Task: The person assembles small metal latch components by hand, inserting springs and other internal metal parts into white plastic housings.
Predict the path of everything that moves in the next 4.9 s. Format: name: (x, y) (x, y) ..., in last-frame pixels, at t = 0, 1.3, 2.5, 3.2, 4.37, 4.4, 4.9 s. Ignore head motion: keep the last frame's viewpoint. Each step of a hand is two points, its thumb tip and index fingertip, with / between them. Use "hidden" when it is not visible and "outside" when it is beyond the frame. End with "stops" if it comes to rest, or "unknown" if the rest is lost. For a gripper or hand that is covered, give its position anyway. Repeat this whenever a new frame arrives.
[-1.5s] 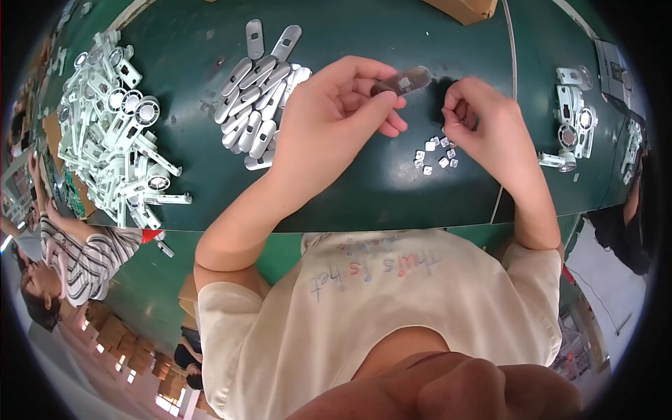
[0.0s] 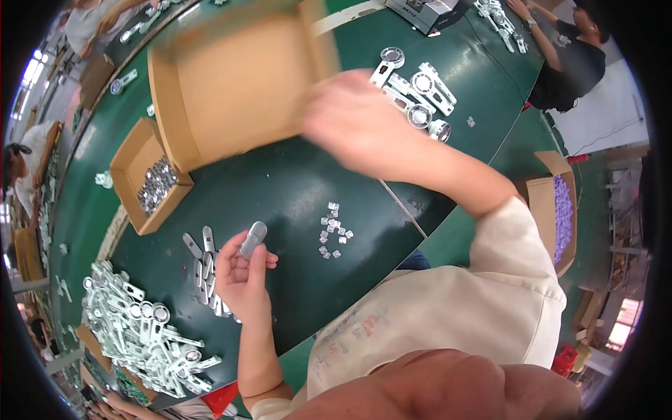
empty cardboard box: (242, 84) (483, 66) stops
silver oval cover plate: (253, 239) (278, 232) hidden hidden hidden hidden hidden
silver oval cover plate: (208, 239) (208, 239) (208, 239) (208, 239) (240, 227) (241, 227) (264, 228)
white plastic housing: hidden (309, 149) (304, 229) (263, 175) hidden hidden hidden
small square silver button: (255, 235) (280, 230) hidden hidden hidden hidden hidden
small square silver button: hidden hidden hidden hidden (320, 220) (319, 220) (286, 185)
left hand: (260, 247)/(245, 230) (283, 246)/(270, 223) (289, 243)/(285, 225) (269, 236)/(228, 217) (239, 228)/(228, 228) (242, 227)/(230, 226) (259, 230)/(266, 217)
right hand: (327, 134)/(318, 129) (332, 179)/(305, 134) (321, 231)/(298, 209) (268, 183)/(262, 162) (324, 209)/(318, 204) (321, 209)/(315, 204) (294, 183)/(279, 184)

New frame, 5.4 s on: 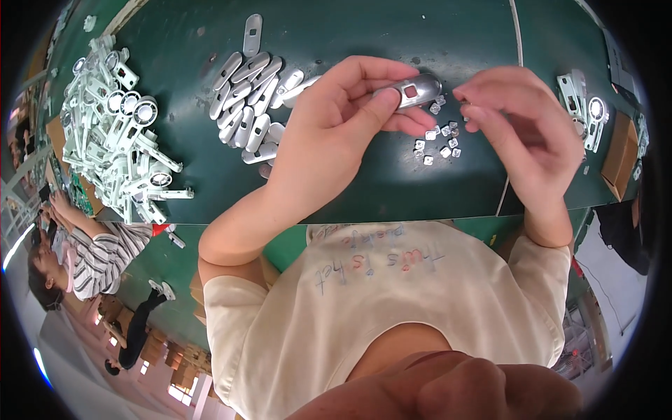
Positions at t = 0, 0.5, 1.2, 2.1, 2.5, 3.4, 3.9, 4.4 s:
silver oval cover plate: (410, 92) (417, 111) (401, 98) (343, 51) (382, 63) hidden hidden hidden
silver oval cover plate: (252, 35) (252, 35) (252, 35) (252, 35) (252, 35) (252, 35) (252, 35) (278, 17)
white plastic housing: hidden hidden hidden hidden (483, 64) (428, 89) (405, 7) hidden
small square silver button: (464, 102) (432, 112) (417, 99) (355, 50) (399, 61) hidden hidden hidden
left hand: (396, 89)/(412, 77) (400, 107)/(414, 93) (401, 119)/(407, 81) (351, 79)/(344, 38) (389, 89)/(386, 41) (387, 89)/(392, 64) (356, 52)/(329, 23) (277, 28)/(270, 26)
right hand: (483, 108)/(474, 89) (457, 138)/(444, 110) (452, 123)/(446, 96) unknown

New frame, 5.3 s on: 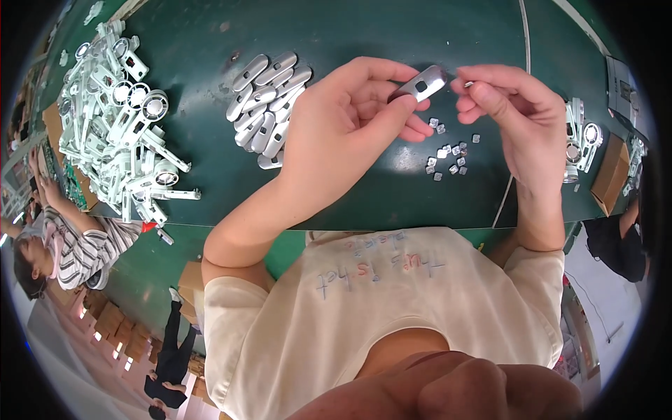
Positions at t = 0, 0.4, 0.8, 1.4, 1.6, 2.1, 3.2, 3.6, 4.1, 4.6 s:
silver oval cover plate: (419, 86) (429, 98) (438, 92) (372, 50) (376, 46) (386, 60) hidden hidden hidden hidden
white plastic housing: hidden hidden hidden hidden hidden outside (453, 114) (448, 117) outside hidden
small square silver button: (468, 84) (451, 95) (422, 75) (377, 49) (381, 45) (393, 61) hidden hidden hidden hidden
left hand: (408, 102)/(410, 75) (416, 115)/(418, 91) (427, 117)/(427, 80) (367, 78)/(358, 38) (378, 68)/(370, 33) (391, 79)/(388, 45) (424, 137)/(430, 89) (419, 113)/(418, 94) (399, 63)/(356, 23) (246, 64)/(246, 49)
right hand: (475, 94)/(463, 74) (461, 106)/(459, 90) (447, 96)/(449, 59) unknown

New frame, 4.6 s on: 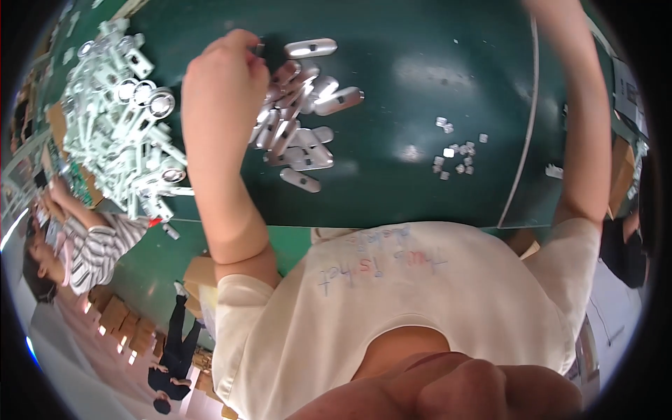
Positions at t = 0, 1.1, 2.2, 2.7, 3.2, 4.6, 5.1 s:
silver oval cover plate: (257, 47) (447, 103) (403, 92) (435, 86) hidden hidden hidden
silver oval cover plate: (311, 47) (311, 47) (311, 47) (311, 47) (311, 47) (311, 47) (327, 26)
white plastic housing: hidden hidden hidden (545, 84) (470, 116) (452, 41) hidden
small square silver button: hidden hidden (408, 91) (446, 87) hidden hidden hidden
left hand: (256, 60)/(255, 46) (432, 123)/(431, 88) (401, 108)/(400, 70) (436, 106)/(433, 69) (438, 133)/(434, 87) (415, 87)/(389, 38) (318, 32)/(322, 24)
right hand: outside (452, 120)/(455, 85) unknown

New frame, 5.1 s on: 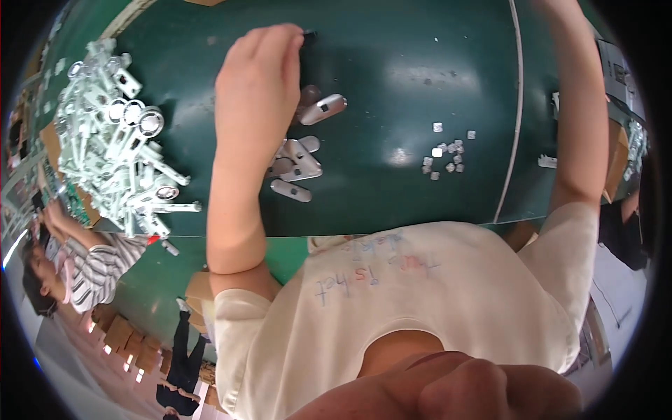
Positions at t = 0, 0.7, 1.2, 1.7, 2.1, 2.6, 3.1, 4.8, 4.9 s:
silver oval cover plate: (307, 35) (411, 88) (429, 105) (429, 118) (415, 111) (430, 110) hidden hidden hidden
silver oval cover plate: hidden hidden hidden hidden hidden hidden hidden (287, 76) (304, 74)
white plastic housing: hidden (565, 119) (565, 119) (565, 119) (560, 118) (514, 66) (460, 127) hidden hidden
small square silver button: hidden hidden (438, 110) (428, 114) (416, 112) (434, 109) hidden hidden hidden
left hand: (299, 41)/(302, 33) (399, 94)/(400, 82) (421, 117)/(422, 98) (410, 133)/(411, 93) (407, 133)/(408, 94) (421, 131)/(424, 88) (425, 140)/(432, 93) (279, 85)/(271, 70) (297, 81)/(292, 67)
right hand: outside (462, 119)/(457, 102) (451, 115)/(454, 96) (448, 138)/(452, 100) (555, 136)/(568, 130) (551, 83)/(508, 45) (466, 145)/(477, 106) unknown

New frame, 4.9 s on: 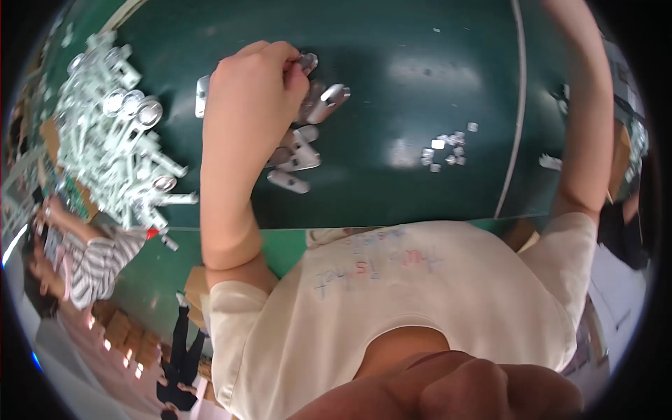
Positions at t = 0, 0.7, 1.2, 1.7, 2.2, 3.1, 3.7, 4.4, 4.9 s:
silver oval cover plate: (304, 63) (396, 60) (397, 76) (415, 90) (421, 95) (417, 98) (389, 81) (393, 96) hidden
small square silver button: hidden (447, 99) (456, 101) (468, 103) (482, 107) (422, 97) (394, 81) hidden hidden
left hand: (297, 70)/(293, 56) (376, 58)/(387, 50) (380, 74)/(396, 59) (395, 78)/(408, 73) (401, 88)/(405, 86) (411, 118)/(407, 79) (388, 101)/(385, 64) (417, 118)/(412, 74) (422, 131)/(421, 81)
right hand: outside (460, 108)/(467, 101) (484, 128)/(483, 119) (489, 128)/(487, 116) (492, 111)/(483, 103) (449, 120)/(444, 81) unknown

